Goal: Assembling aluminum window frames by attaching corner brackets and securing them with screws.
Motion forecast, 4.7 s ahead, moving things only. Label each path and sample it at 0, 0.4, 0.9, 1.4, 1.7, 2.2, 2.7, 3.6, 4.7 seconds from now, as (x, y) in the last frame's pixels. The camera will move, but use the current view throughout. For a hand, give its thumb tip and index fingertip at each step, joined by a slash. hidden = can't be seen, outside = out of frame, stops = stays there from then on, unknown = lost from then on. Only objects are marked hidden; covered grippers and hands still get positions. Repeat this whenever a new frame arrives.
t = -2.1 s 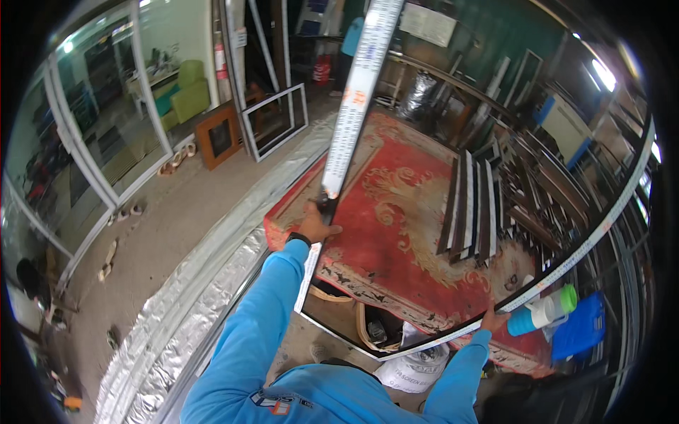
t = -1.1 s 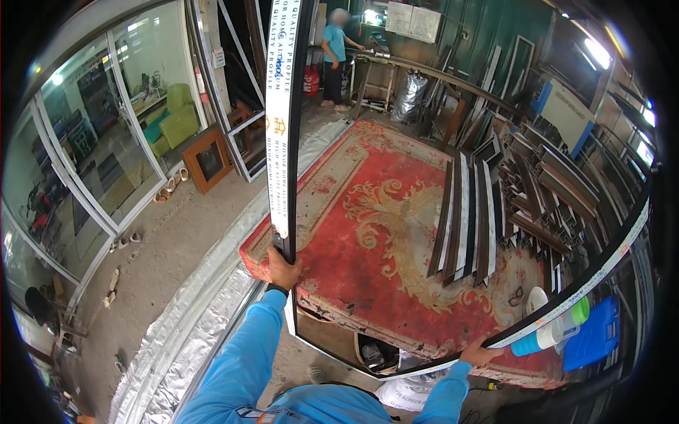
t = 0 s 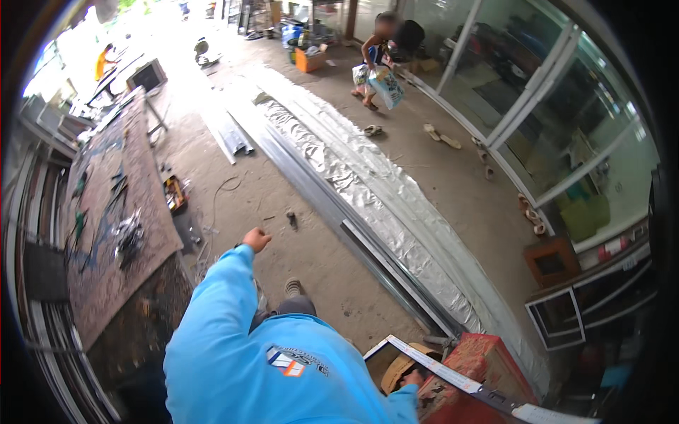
aluminum frame with white protective tape: (525, 412) (510, 406) hidden hidden hidden hidden hidden hidden hidden
left hand: (270, 238)/(263, 235) (258, 276)/(255, 271) (227, 211)/(223, 215) (201, 180)/(199, 186) (182, 152)/(181, 158) (176, 120)/(175, 125) (171, 98)/(171, 101) (153, 80)/(153, 84) (160, 55)/(160, 58)
right hand: (419, 367)/(412, 370) (351, 292)/(357, 292) (346, 227)/(351, 232) (257, 119)/(262, 121) (223, 120)/(229, 122) (216, 104)/(224, 106) (197, 82)/(201, 84) (182, 58)/(185, 58) (179, 46)/(181, 47)

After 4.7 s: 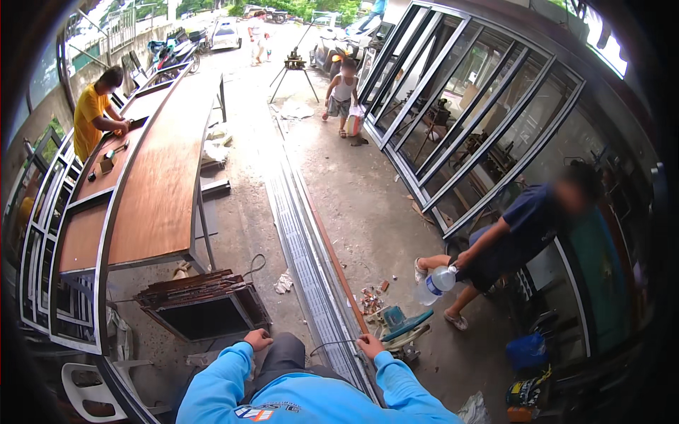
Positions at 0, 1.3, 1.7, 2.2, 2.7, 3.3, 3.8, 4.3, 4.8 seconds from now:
large black aluminum frame with printed tape: (456, 106) (456, 106) (456, 106) (456, 106) (456, 106) (456, 106) (456, 106) (402, 70) (378, 53)
left hand: (274, 343)/(268, 339) (270, 223)/(265, 226) (308, 170)/(303, 174) (317, 137)/(313, 140) (327, 120)/(323, 122) (376, 97)/(373, 97) (397, 66)/(391, 63) (396, 63)/(396, 66) (378, 48)/(377, 53)
right hand: (358, 341)/(361, 338) (348, 243)/(355, 248) (354, 208)/(355, 211) (377, 155)/(380, 160) (382, 131)/(385, 135) (414, 108)/(417, 112) (430, 87)/(434, 95) (429, 82)/(433, 90) (428, 76)/(432, 79)

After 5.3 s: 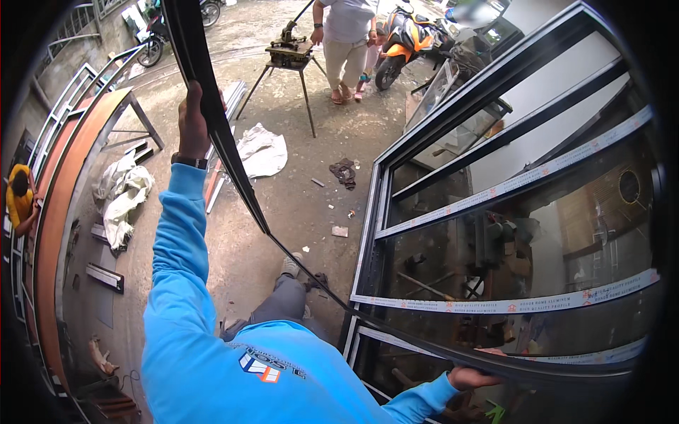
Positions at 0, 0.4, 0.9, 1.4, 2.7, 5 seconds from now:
large black aluminum frame with printed tape: (308, 254) (168, 347) outside outside hidden hidden
left hand: (190, 85)/(219, 93) (47, 301)/(62, 289) unknown
right hand: (508, 378)/(499, 354) (473, 347)/(460, 329) (87, 326)/(80, 321) unknown

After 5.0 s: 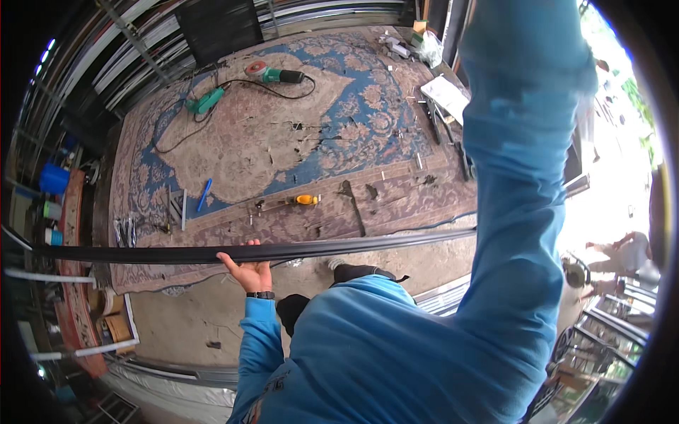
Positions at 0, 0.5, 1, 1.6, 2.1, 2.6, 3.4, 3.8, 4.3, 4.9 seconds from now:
large black aluminum frame with printed tape: (286, 251) (174, 230) (175, 172) (167, 127) (140, 183) (123, 233) (236, 205) (271, 195) (325, 177) (313, 180)
left hand: (218, 256)/(244, 244) (151, 220)/(179, 208) (140, 178)/(162, 173) (151, 143)/(169, 143) (102, 185)/(111, 169) (106, 280)/(113, 270) (157, 278)/(169, 275) (155, 277)/(156, 288) (242, 287)/(234, 262) (245, 285)/(237, 263)

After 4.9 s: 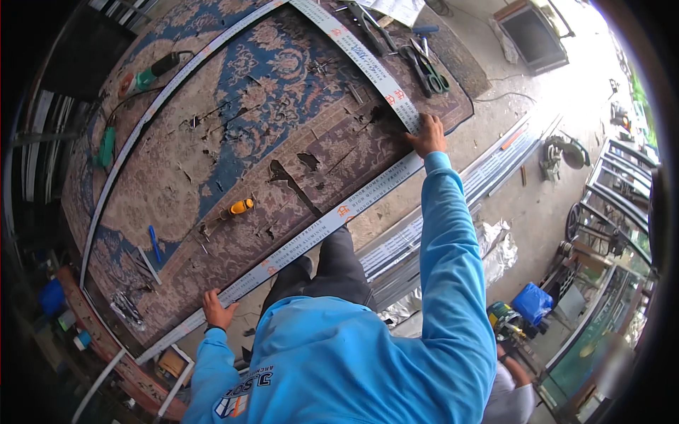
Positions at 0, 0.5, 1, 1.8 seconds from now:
large black aluminum frame with printed tape: (239, 175) (208, 207) (194, 213) (171, 250)
left hand: (236, 305)/(218, 291) (241, 300)/(222, 286) (244, 298)/(224, 284) (148, 293)/(144, 288)
right hand: (407, 134)/(423, 116) (416, 123)/(427, 101) (413, 118)/(428, 96) (250, 205)/(241, 189)

